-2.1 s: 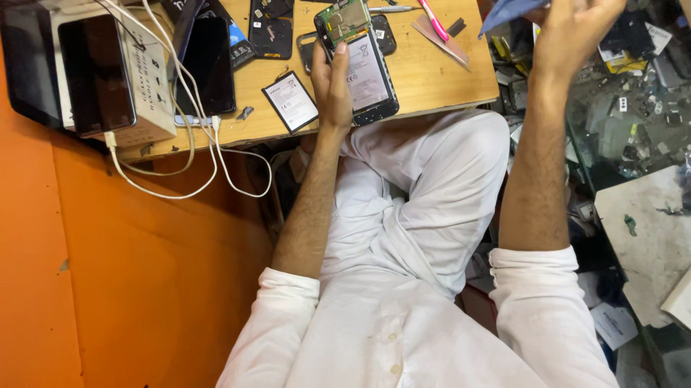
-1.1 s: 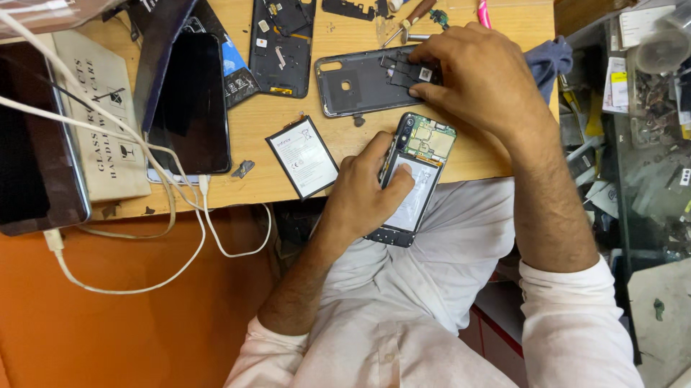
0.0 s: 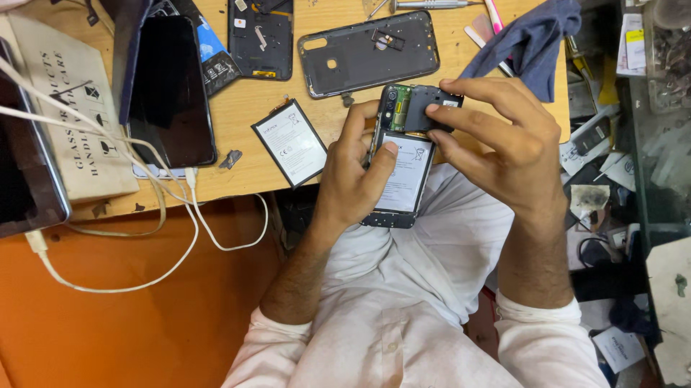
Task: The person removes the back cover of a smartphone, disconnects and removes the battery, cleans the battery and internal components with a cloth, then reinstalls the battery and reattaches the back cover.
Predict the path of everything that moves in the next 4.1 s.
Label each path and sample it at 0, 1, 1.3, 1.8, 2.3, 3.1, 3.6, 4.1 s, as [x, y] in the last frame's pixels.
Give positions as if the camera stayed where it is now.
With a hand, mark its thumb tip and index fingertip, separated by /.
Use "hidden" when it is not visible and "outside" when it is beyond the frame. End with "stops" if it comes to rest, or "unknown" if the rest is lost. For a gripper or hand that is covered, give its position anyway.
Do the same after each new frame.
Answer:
opened smartphone with exposed battery: [401, 156] [400, 156] [401, 156] [396, 161] [397, 165] [390, 182] [391, 185] [390, 170]
small black motherboard cover: [434, 109] [417, 113] [418, 113] [411, 118] [408, 125] [393, 145] [388, 146] [378, 138]
left hand: [392, 143]/[388, 105] [391, 145]/[386, 108] [391, 145]/[386, 109] [396, 135]/[393, 121] [395, 136]/[393, 130] [392, 140]/[384, 155] [390, 140]/[386, 152] [366, 130]/[366, 150]
right hand: [433, 133]/[435, 106] [419, 140]/[422, 112] [421, 141]/[423, 115] [414, 145]/[416, 119] [440, 116]/[440, 101] [418, 137]/[415, 120] [418, 132]/[413, 127] [370, 206]/[412, 144]

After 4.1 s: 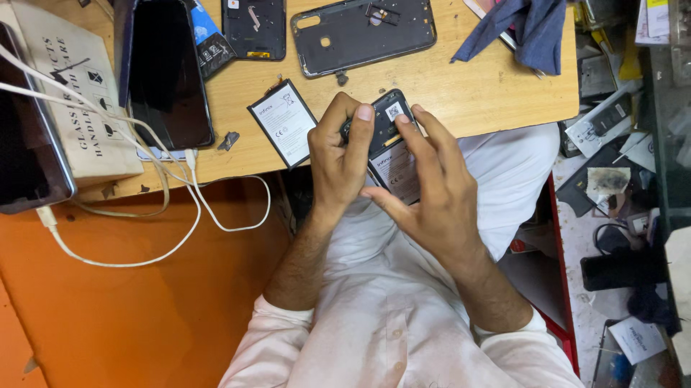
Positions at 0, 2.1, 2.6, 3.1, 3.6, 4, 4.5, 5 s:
opened smartphone with exposed battery: [391, 151] [429, 119] [428, 113] stops
left hand: [366, 110]/[367, 132] [411, 149]/[388, 134] [408, 145]/[384, 132] [410, 143]/[385, 131] outside [365, 8]/[357, 3] [369, 25]/[353, 19] [361, 12]/[355, 4]
right hand: [370, 185]/[407, 120] outside outside unknown

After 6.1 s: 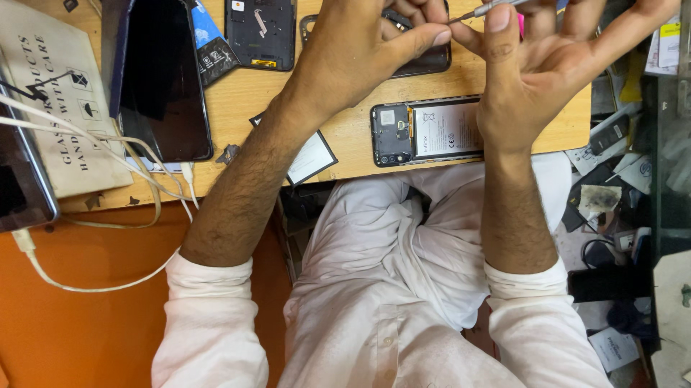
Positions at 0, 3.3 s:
silver precision screwdriver: [491, 8] [399, 113]
left hand: [445, 33]/[436, 14] [396, 6]/[373, 7]
right hand: [506, 3]/outside [404, 114]/[408, 80]

